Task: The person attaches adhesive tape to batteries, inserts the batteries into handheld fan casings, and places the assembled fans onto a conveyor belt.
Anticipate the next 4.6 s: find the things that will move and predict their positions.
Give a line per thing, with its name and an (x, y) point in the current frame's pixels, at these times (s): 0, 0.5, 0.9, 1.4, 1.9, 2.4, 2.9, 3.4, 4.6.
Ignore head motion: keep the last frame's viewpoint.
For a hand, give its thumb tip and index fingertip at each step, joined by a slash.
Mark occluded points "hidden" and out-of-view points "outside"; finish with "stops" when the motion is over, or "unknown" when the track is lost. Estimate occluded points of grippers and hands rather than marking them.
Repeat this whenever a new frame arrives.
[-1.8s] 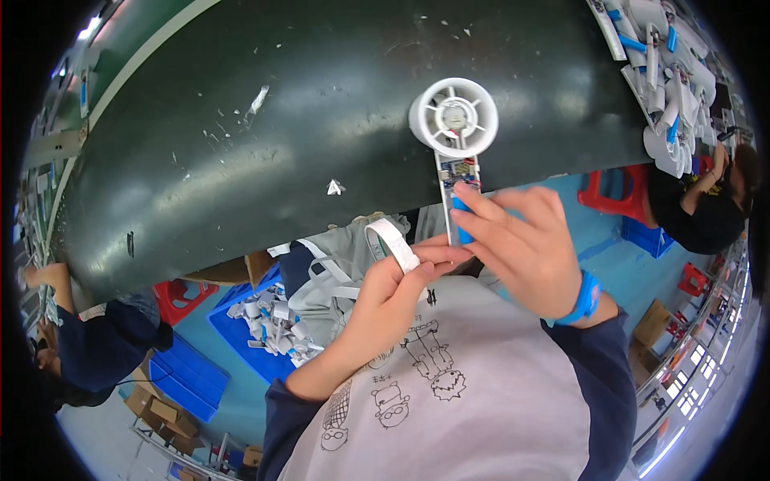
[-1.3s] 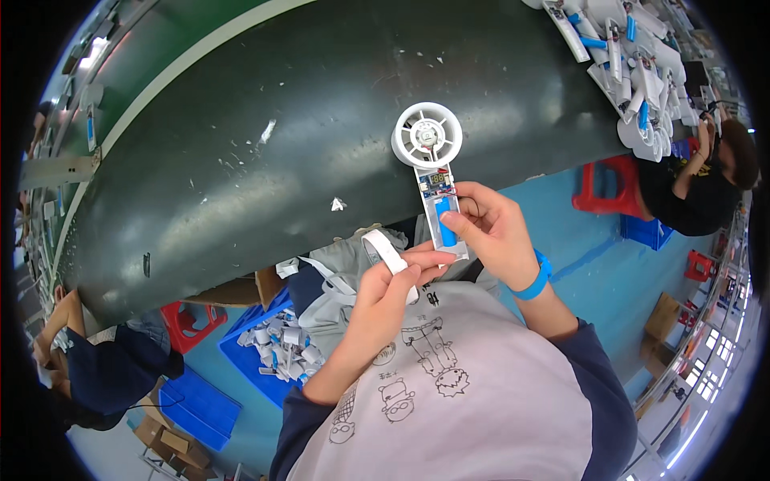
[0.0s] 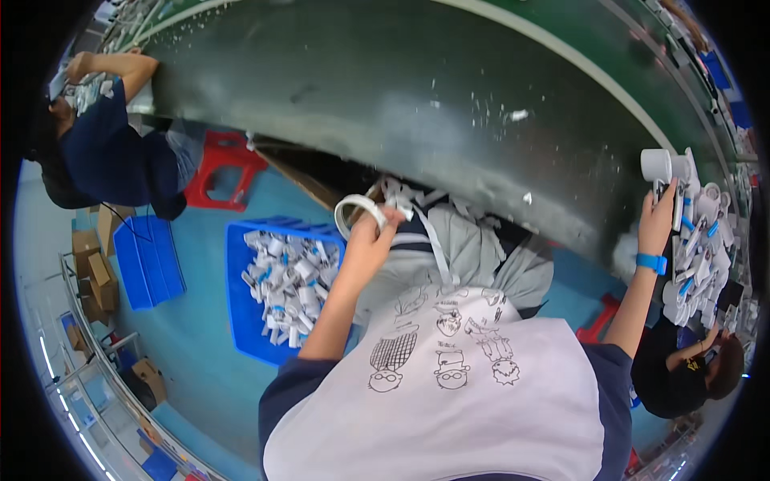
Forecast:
nearly empty tape roll: (360, 218) (390, 221) (350, 231) hidden hidden hidden hidden hidden hidden
bunch of white tape backing strips: (419, 214) (446, 221) (397, 222) hidden hidden hidden hidden hidden hidden
left hand: (393, 223)/(397, 223) (411, 239)/(402, 219) (369, 226)/(376, 213) (324, 180)/(338, 163) (357, 140)/(366, 139) (319, 182)/(318, 182) (500, 164)/(514, 130) (660, 227)/(675, 206) (501, 267)/(524, 249)
right hand: (651, 193)/(672, 178) (468, 250)/(480, 211) (367, 248)/(352, 219) (463, 256)/(448, 234) unknown

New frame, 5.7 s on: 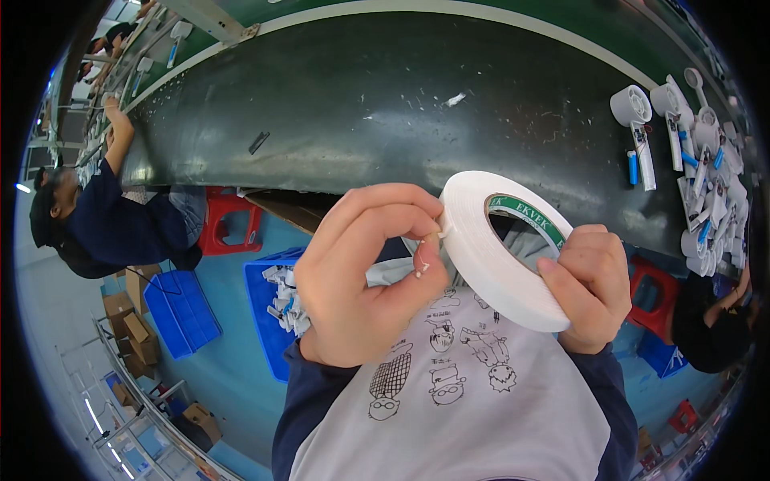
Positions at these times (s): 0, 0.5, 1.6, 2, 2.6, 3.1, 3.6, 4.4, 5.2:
full white tape roll with green core: (510, 249) (522, 255) (530, 258) (518, 251) (521, 247) (496, 214) (514, 211) (510, 212) (518, 132)
left hand: (427, 244)/(425, 227) (431, 256)/(439, 234) (451, 266)/(460, 238) (438, 249)/(450, 230) (450, 262)/(460, 247) (462, 225)/(458, 220) (486, 238)/(485, 224) (466, 237)/(466, 224) (462, 273)/(334, 182)
right hand: (526, 279)/(538, 262) (540, 287)/(550, 273) (546, 279)/(560, 261) (538, 279)/(549, 259) (541, 271)/(549, 248) (542, 224)/(535, 189) (508, 234)/(528, 185) (521, 234)/(532, 197) (481, 312)/(442, 230)

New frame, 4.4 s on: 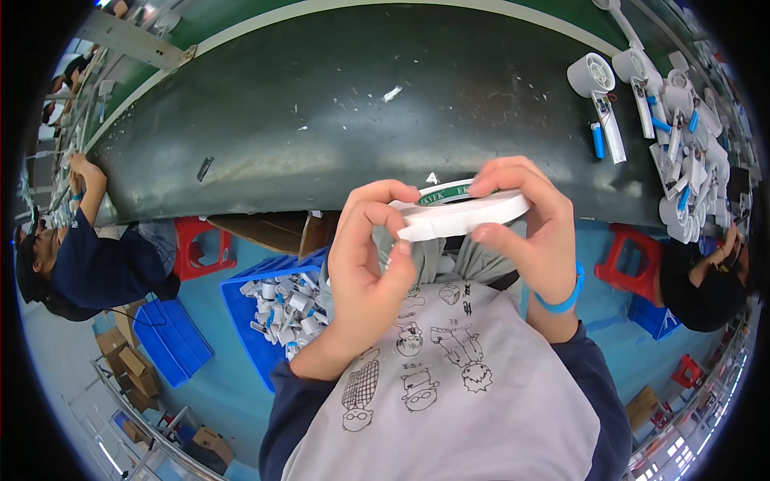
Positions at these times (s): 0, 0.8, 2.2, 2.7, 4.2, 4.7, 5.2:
full white tape roll with green core: (460, 209) (461, 121) (461, 121) (461, 121) (470, 121) (490, 201) (391, 181)
left hand: (409, 247)/(406, 234) (404, 290)/(250, 222) (285, 235)/(290, 231) (299, 212)/(282, 196) (430, 194)/(456, 131) (479, 268)/(493, 266) (377, 240)/(390, 214)
right hand: (469, 236)/(479, 193) (423, 334)/(379, 245) (282, 251)/(271, 234) (283, 203)/(280, 204) (488, 180)/(480, 144) (550, 125)/(496, 150) outside

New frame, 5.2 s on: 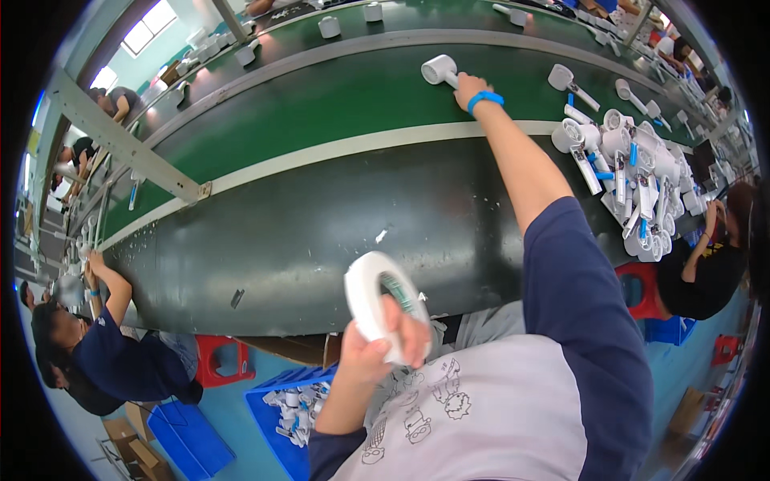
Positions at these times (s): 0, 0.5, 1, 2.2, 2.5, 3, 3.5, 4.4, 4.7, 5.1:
full white tape roll with green core: (387, 308) (359, 286) (384, 302) (375, 333) (369, 329) (376, 353) (387, 348) (382, 350) (381, 345) (434, 339)
white handheld fan with blue battery: (449, 76) (401, 248) (405, 254) (397, 254) (398, 256) (417, 271) (419, 270) (414, 248) (379, 93) (369, 128)
left hand: (385, 344)/(391, 327) (402, 305)/(392, 268) (425, 331)/(422, 291) (422, 358)/(408, 343) (419, 352)/(403, 337) (416, 384)/(418, 360) (433, 370)/(432, 338) (424, 375)/(429, 347) (421, 381)/(416, 371) (443, 406)/(452, 381)
right hand: (453, 92)/(461, 81) (438, 272)/(427, 237) (454, 262)/(450, 262) (426, 329)/(410, 276) (423, 329)/(407, 283) (445, 316)/(468, 270) (452, 329)/(438, 297) (425, 281)/(421, 249) (374, 104)/(389, 90) (413, 236)/(384, 246)

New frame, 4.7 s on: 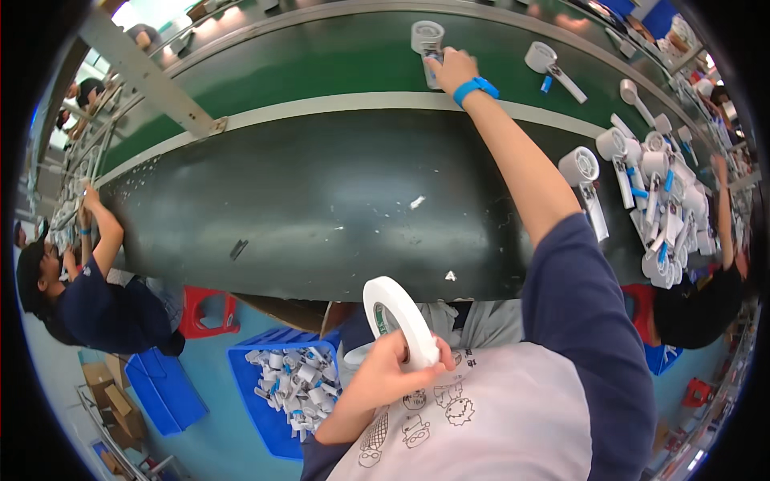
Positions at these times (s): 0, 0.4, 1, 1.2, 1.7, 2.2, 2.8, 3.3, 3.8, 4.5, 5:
white handheld fan with blue battery: (585, 185) (585, 185) (585, 185) (585, 185) (548, 200) (500, 242) (478, 240) (472, 246) (471, 243) (468, 249) (466, 255)
full white tape roll with green core: (399, 322) (470, 328) (498, 346) (495, 339) (408, 328) (445, 303) (416, 299) (398, 304) (399, 307) (394, 338) (418, 331)
white handheld fan with blue battery: (430, 51) (436, 78) stops
left hand: (439, 369)/(435, 358) (472, 404)/(484, 377) (498, 375)/(519, 366) (497, 402)/(506, 391) (457, 364)/(453, 350) (486, 352)/(503, 314) (456, 347)/(473, 305) (439, 347)/(449, 318) (441, 348)/(431, 327) (438, 370)/(443, 339) (464, 365)/(471, 340)
right hand: (423, 61)/(440, 50) (474, 208)/(432, 213) (509, 270)/(482, 264) (504, 244)/(480, 249) (533, 239)/(560, 203) (507, 285)/(498, 257) (485, 298)/(493, 245) (478, 328)/(475, 276) (473, 321)/(458, 273) (465, 329)/(506, 280) (483, 325)/(483, 287)

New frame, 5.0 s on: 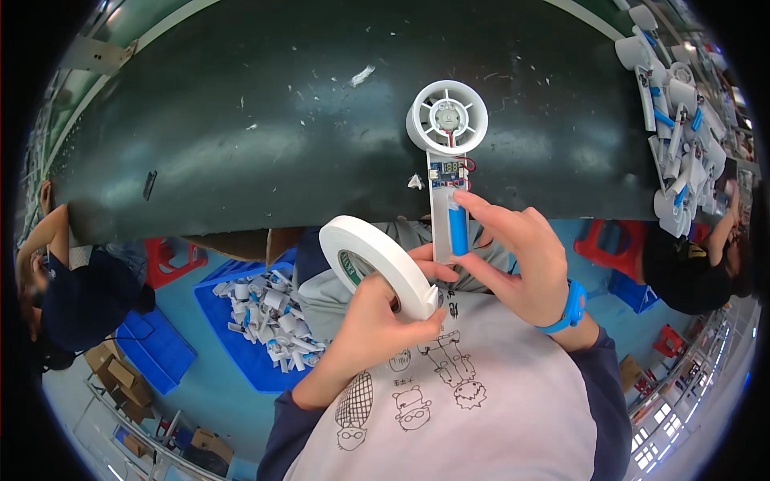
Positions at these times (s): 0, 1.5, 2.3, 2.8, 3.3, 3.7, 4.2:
white handheld fan with blue battery: (448, 160) outside stops
full white tape roll with green core: (377, 268) (322, 243) (399, 282) (405, 287) (411, 315) (389, 284) (277, 271)
left hand: (441, 318)/(451, 281) (379, 303)/(365, 274) (438, 406)/(443, 360) (431, 389)/(433, 356) (427, 401)/(431, 362) (425, 386)/(467, 321) (360, 373)/(326, 346)
right hand: (469, 262)/(474, 212) outside (424, 423)/(326, 191) (361, 201)/(284, 135) (423, 154)/(354, 216) (394, 99)/(377, 204) outside

